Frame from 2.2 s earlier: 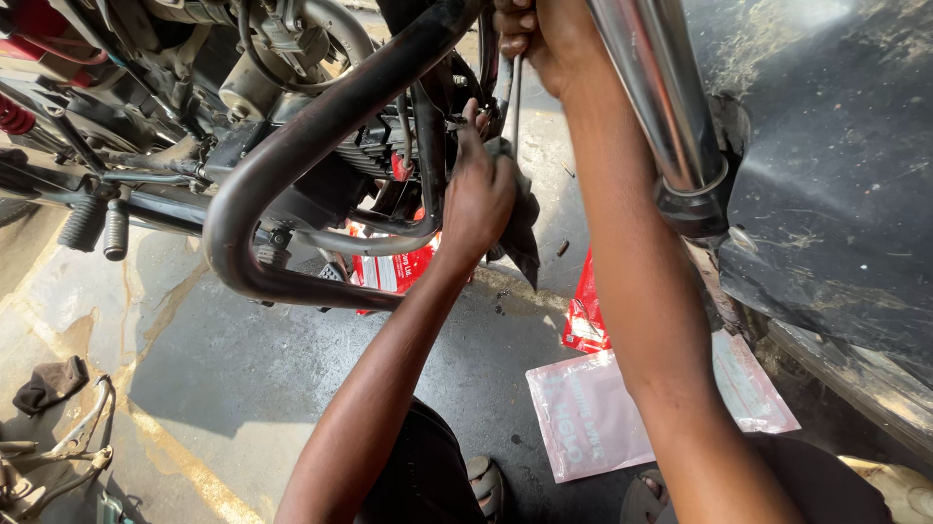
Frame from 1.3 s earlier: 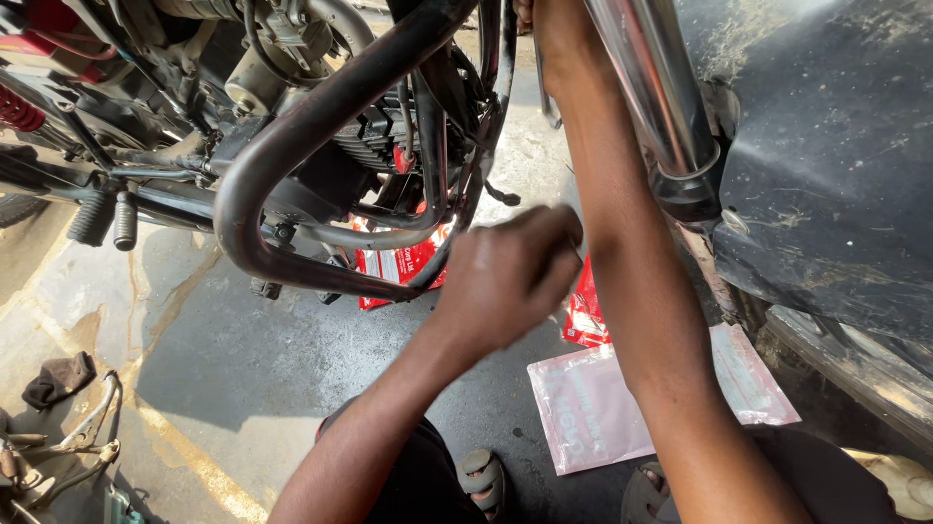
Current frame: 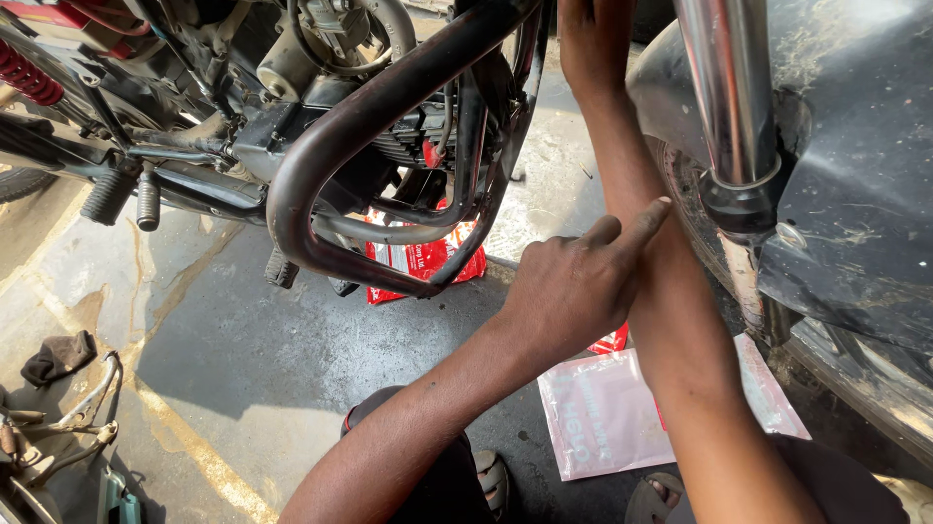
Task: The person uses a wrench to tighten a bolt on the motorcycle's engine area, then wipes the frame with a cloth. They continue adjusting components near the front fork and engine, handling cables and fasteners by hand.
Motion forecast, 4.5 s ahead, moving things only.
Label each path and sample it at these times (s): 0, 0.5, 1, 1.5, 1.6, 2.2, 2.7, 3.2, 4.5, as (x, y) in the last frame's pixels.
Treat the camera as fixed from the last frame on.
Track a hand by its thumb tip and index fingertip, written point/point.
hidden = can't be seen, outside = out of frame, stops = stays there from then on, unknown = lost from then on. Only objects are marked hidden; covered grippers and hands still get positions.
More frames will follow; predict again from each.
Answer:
left hand: (628, 274)/(661, 192) (615, 249)/(641, 169) (616, 278)/(650, 192) (625, 289)/(656, 192) (627, 289)/(655, 189) (626, 299)/(657, 198) (639, 302)/(672, 205) (622, 299)/(653, 207) (630, 311)/(666, 215)

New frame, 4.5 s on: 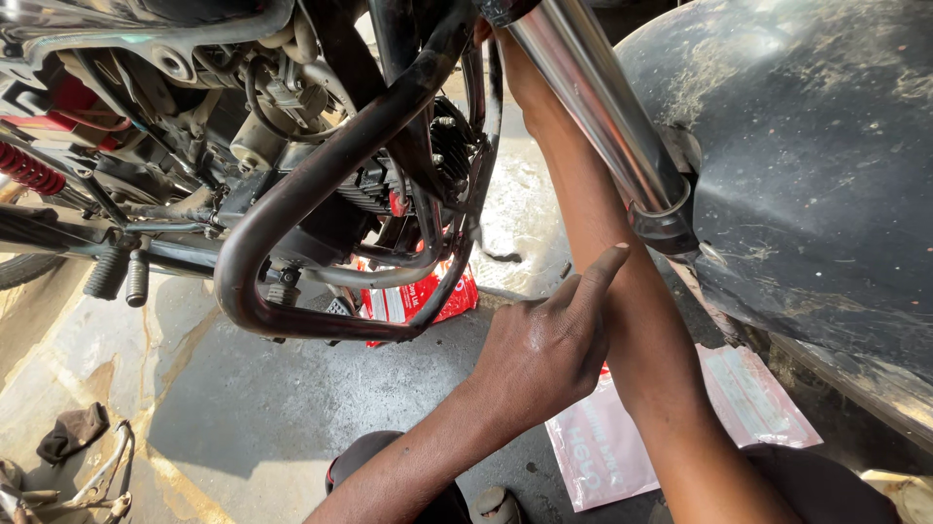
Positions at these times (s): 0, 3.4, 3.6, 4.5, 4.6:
dark grey wiping cloth: hidden hidden hidden (488, 320) (489, 286)
left hand: (597, 335)/(614, 241) (583, 346)/(612, 254) (580, 347)/(608, 256) (490, 260)/(493, 234) (489, 269)/(489, 235)
right hand: (505, 3)/(490, 21) (489, 34)/(498, 60) (490, 32)/(497, 60) (493, 45)/(494, 87) (489, 30)/(492, 73)

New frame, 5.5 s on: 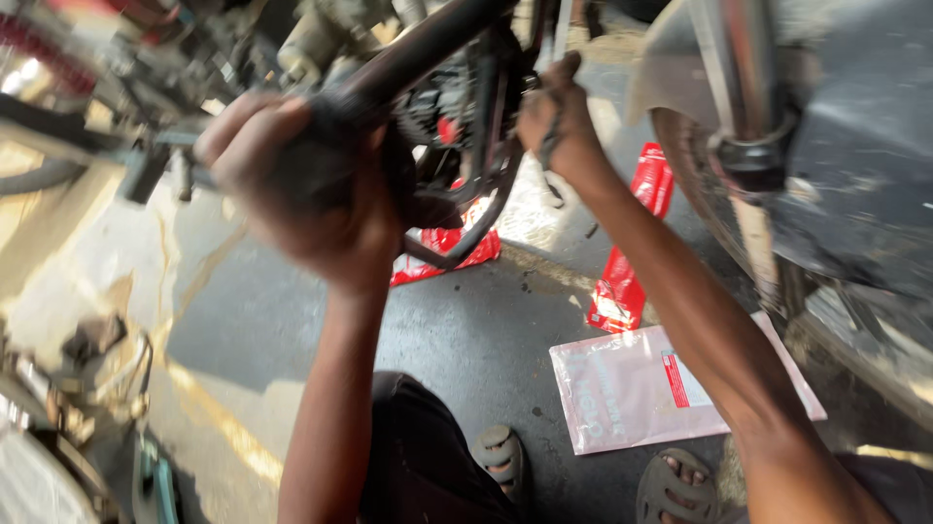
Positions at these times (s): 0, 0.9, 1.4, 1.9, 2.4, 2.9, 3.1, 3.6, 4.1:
silver ring wrench: (555, 36) (549, 109) (546, 141) (550, 138) (543, 161) (564, 138) (572, 93) (544, 79) (547, 73)
left hand: (376, 116)/(291, 106) (389, 146)/(313, 134) (360, 169)/(279, 160) (362, 164)/(283, 151) (370, 141)/(295, 133) (353, 182)/(274, 132) (351, 175)/(281, 133) (353, 169)/(287, 133) (356, 150)/(294, 124)
right hand: (536, 84)/(547, 61) (559, 145)/(573, 104) (529, 176)/(548, 138) (521, 178)/(557, 137) (536, 183)/(539, 151) (542, 164)/(548, 145) (560, 131)/(537, 127) (554, 76)/(532, 110) (543, 101)/(514, 135)

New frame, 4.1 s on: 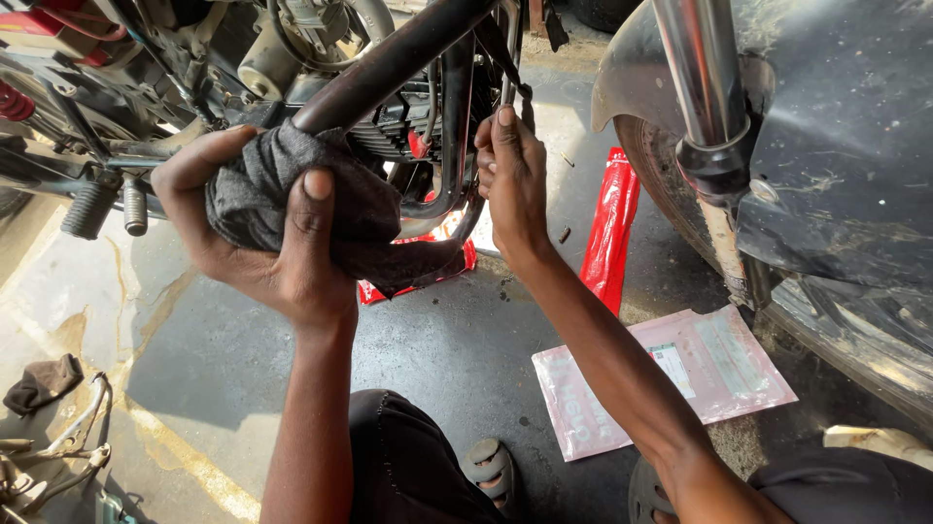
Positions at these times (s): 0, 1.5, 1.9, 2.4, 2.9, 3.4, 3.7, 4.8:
silver ring wrench: (509, 84) (528, 25) (524, 108) (521, 185) (487, 253) (475, 268) (470, 270) (551, 294)
dark grey wiping cloth: (292, 196) (287, 201) (284, 202) (294, 202) (304, 214) (312, 205) (302, 206) (345, 235)
motorcycle front wheel with black fender and fork: (787, 175) (787, 175) (787, 175) (787, 175) (787, 175) (787, 175) (787, 175) (867, 170)
left hand: (317, 175)/(248, 150) (301, 201)/(226, 170) (297, 190)/(222, 166) (325, 221)/(231, 189) (340, 226)/(241, 202) (343, 198)/(237, 171) (345, 214)/(245, 175) (257, 185)/(319, 181)
right hand: (507, 112)/(480, 147) (525, 39)/(512, 73) (530, 30)/(523, 77) (509, 197)/(514, 185) (486, 270)/(507, 229) (467, 280)/(495, 228) (468, 285)/(488, 230) outside

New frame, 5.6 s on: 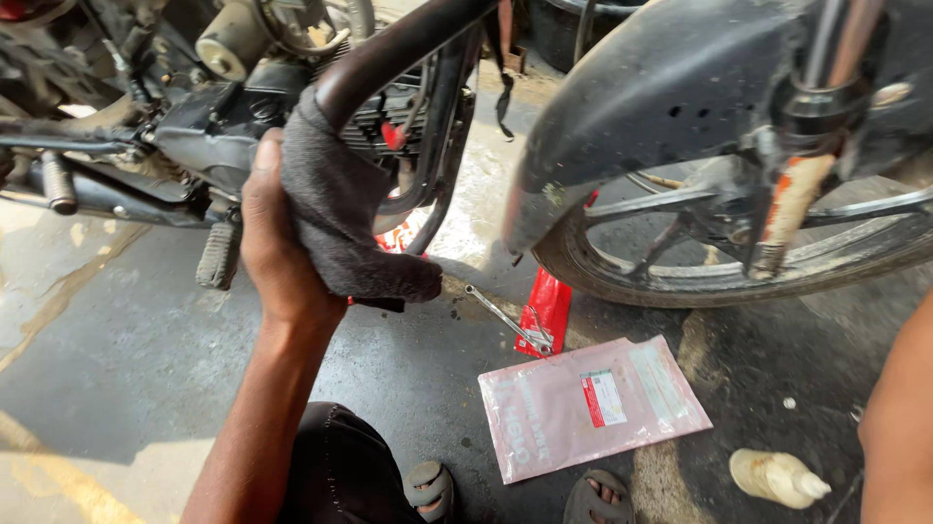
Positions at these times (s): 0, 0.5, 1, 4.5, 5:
dark grey wiping cloth: (343, 204) (363, 202) (532, 293) hidden hidden
motorcycle front wheel with black fender and fork: (739, 171) (706, 127) (695, 132) stops
thin black strap: (504, 84) (504, 84) (504, 84) outside (482, 25)
left hand: (260, 150)/(320, 159) (292, 164)/(313, 148) (505, 319)/(481, 209) outside/(450, 5) (463, 55)/(476, 109)

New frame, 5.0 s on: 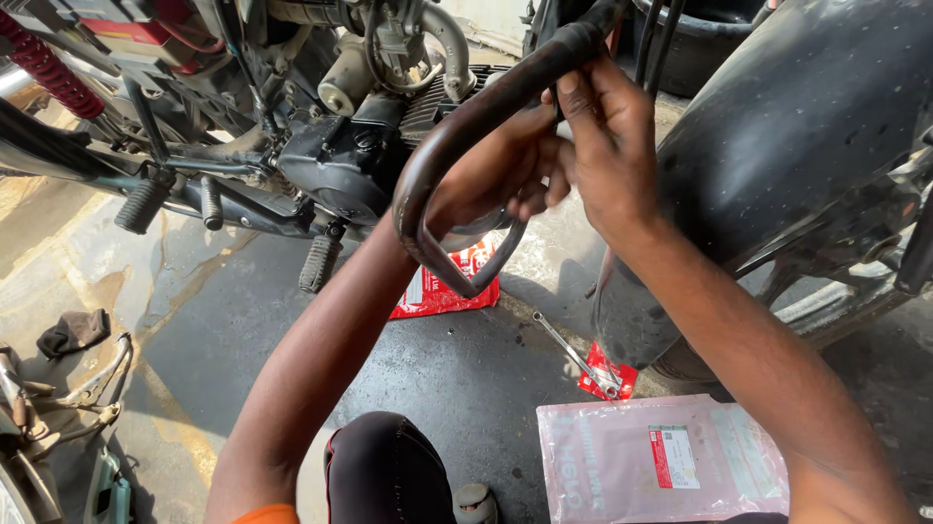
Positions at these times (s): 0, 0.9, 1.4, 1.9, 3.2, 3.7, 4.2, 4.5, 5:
thin black strap: (569, 73) (577, 60) (610, 2) outside (564, 12) (623, 18) (601, 35) (581, 61) (584, 70)
left hand: (546, 103)/(555, 152) (448, 125)/(473, 152) (604, 52)/(597, 4) outside/(549, 18) outside/(536, 12) outside/(547, 20) (581, 80)/(583, 51) (564, 88)/(550, 106) (546, 73)/(570, 48)
right hand: (566, 79)/(544, 85) (559, 89)/(581, 131) (669, 11)/(639, 13) outside (577, 19)/(583, 20) unknown

